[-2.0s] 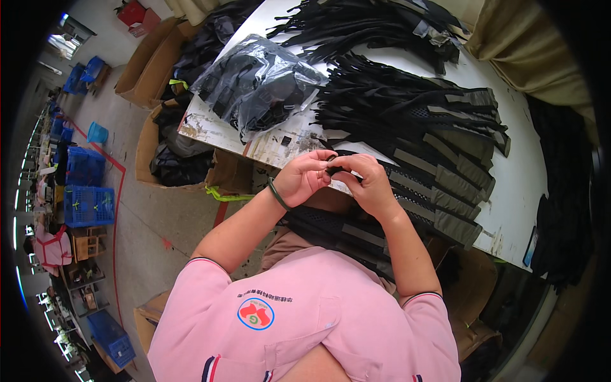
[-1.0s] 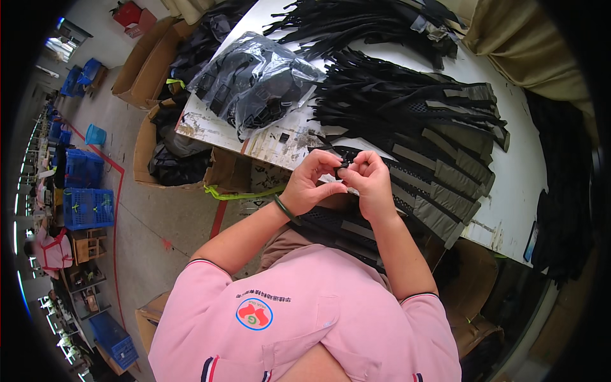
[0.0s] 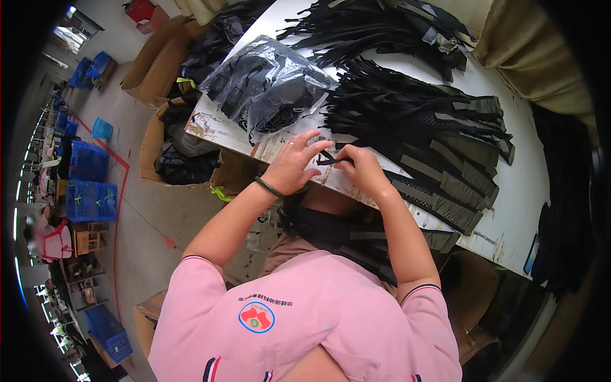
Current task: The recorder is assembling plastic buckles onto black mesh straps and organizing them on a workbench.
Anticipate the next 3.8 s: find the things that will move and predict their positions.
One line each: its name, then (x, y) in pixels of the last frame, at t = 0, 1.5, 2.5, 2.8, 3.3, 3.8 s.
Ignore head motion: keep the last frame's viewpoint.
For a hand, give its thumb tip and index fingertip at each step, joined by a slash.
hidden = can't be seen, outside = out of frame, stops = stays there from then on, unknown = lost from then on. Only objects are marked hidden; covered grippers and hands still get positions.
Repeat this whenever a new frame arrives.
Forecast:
black mesh strap with gray end: (411, 191) (414, 196) (422, 204) stops
left hand: (321, 165)/(326, 148) (301, 116)/(297, 106) (336, 155)/(341, 154) (337, 159)/(340, 157) (339, 162)/(343, 160) (341, 155)/(344, 153)
right hand: (342, 164)/(344, 158) (332, 163)/(332, 160) (350, 168)/(346, 168) (349, 175)/(348, 174) (350, 176)/(349, 172) (351, 173)/(348, 166)

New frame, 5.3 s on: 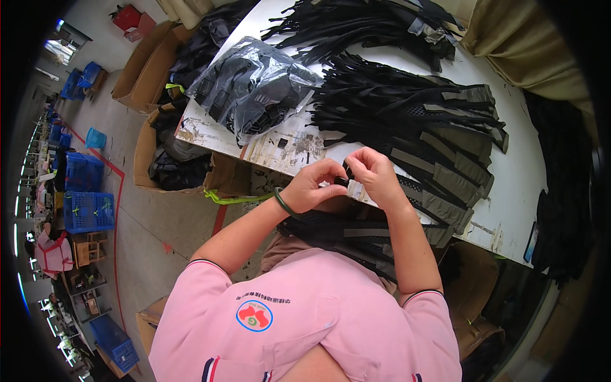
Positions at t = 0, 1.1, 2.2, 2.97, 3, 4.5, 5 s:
black mesh strap with gray end: (416, 196) (368, 221) stops
black mesh strap with gray end: hidden (419, 171) (407, 188) (397, 188) (397, 187) (413, 200) (414, 200)
left hand: (340, 191)/(342, 180) (336, 135)/(337, 131) (329, 166)/(328, 162) (282, 116)/(274, 113) (280, 117)/(272, 113) (327, 165)/(329, 155) (327, 159)/(329, 154)
right hand: (350, 160)/(348, 164) (384, 149)/(388, 147) (383, 170)/(389, 163) (331, 165)/(329, 160) (331, 165)/(329, 161) (339, 160)/(336, 165) (342, 157)/(339, 156)

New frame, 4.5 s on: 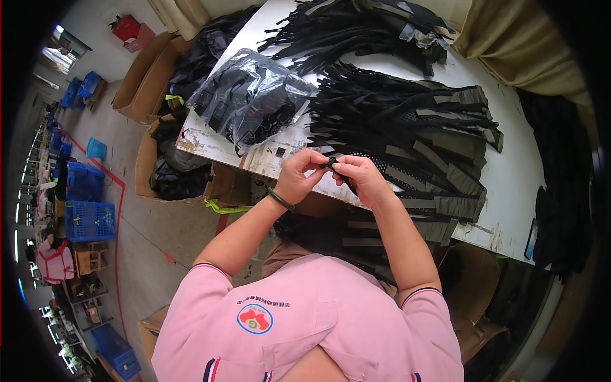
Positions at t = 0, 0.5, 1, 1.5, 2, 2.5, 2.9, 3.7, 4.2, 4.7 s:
black mesh strap with gray end: (409, 203) (409, 203) (406, 200) (404, 197) (404, 197) (409, 199) (360, 231) stops
black mesh strap with gray end: hidden hidden hidden hidden hidden hidden (412, 184) (400, 177) (403, 182) (405, 181)
black plastic buckle: (330, 163) (333, 160) (330, 167) (339, 172) (342, 175) (341, 194) hidden hidden hidden hidden
black plastic buckle: hidden hidden hidden hidden hidden hidden hidden hidden (313, 152) (327, 163)
left hand: (324, 172)/(326, 162) (324, 166)/(326, 161) (325, 161)/(327, 163) (333, 165)/(330, 167) (340, 185)/(338, 177) (340, 201)/(340, 190) (288, 203)/(283, 195) (290, 125)/(280, 117) (306, 147)/(314, 149) (321, 153)/(328, 156)
right hand: (336, 167)/(333, 172) (338, 164)/(335, 163) (337, 178)/(335, 175) (338, 181)/(346, 171) (342, 174)/(353, 168) (349, 173)/(350, 176) (359, 175)/(365, 169) (325, 152)/(323, 146) (331, 156)/(328, 157) (335, 167)/(330, 167)

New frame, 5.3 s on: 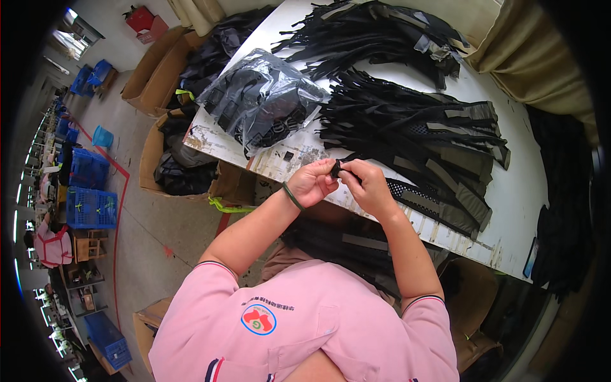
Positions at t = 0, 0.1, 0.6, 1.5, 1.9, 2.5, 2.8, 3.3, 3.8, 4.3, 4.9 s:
black mesh strap with gray end: (411, 197) (411, 198) (410, 199) (409, 202) (410, 202) (413, 204) (398, 223) (367, 239) (367, 239) (367, 239) hidden
black mesh strap with gray end: hidden hidden hidden hidden hidden hidden (423, 181) (414, 194) (409, 200) (406, 205) (406, 205)
black plastic buckle: (335, 170) (336, 168) (335, 170) (343, 170) (350, 177) (347, 185) (334, 206) hidden hidden hidden hidden
left hand: (330, 161)/(336, 164) (331, 161)/(336, 164) (331, 163)/(336, 166) (342, 161)/(341, 161) (345, 175)/(345, 172) (347, 191)/(347, 184) (335, 221)/(336, 207) (332, 178)/(337, 158) (328, 180)/(328, 179) (326, 177)/(328, 173) (297, 121)/(299, 114)
right hand: (343, 176)/(343, 173) (343, 173)/(343, 170) (342, 177)/(341, 170) (345, 181)/(350, 172) (349, 181)/(362, 173) (352, 175)/(350, 175) (364, 173)/(364, 173) (370, 171)/(371, 166) (349, 187)/(351, 176) (334, 181)/(333, 176) (333, 179)/(334, 174)

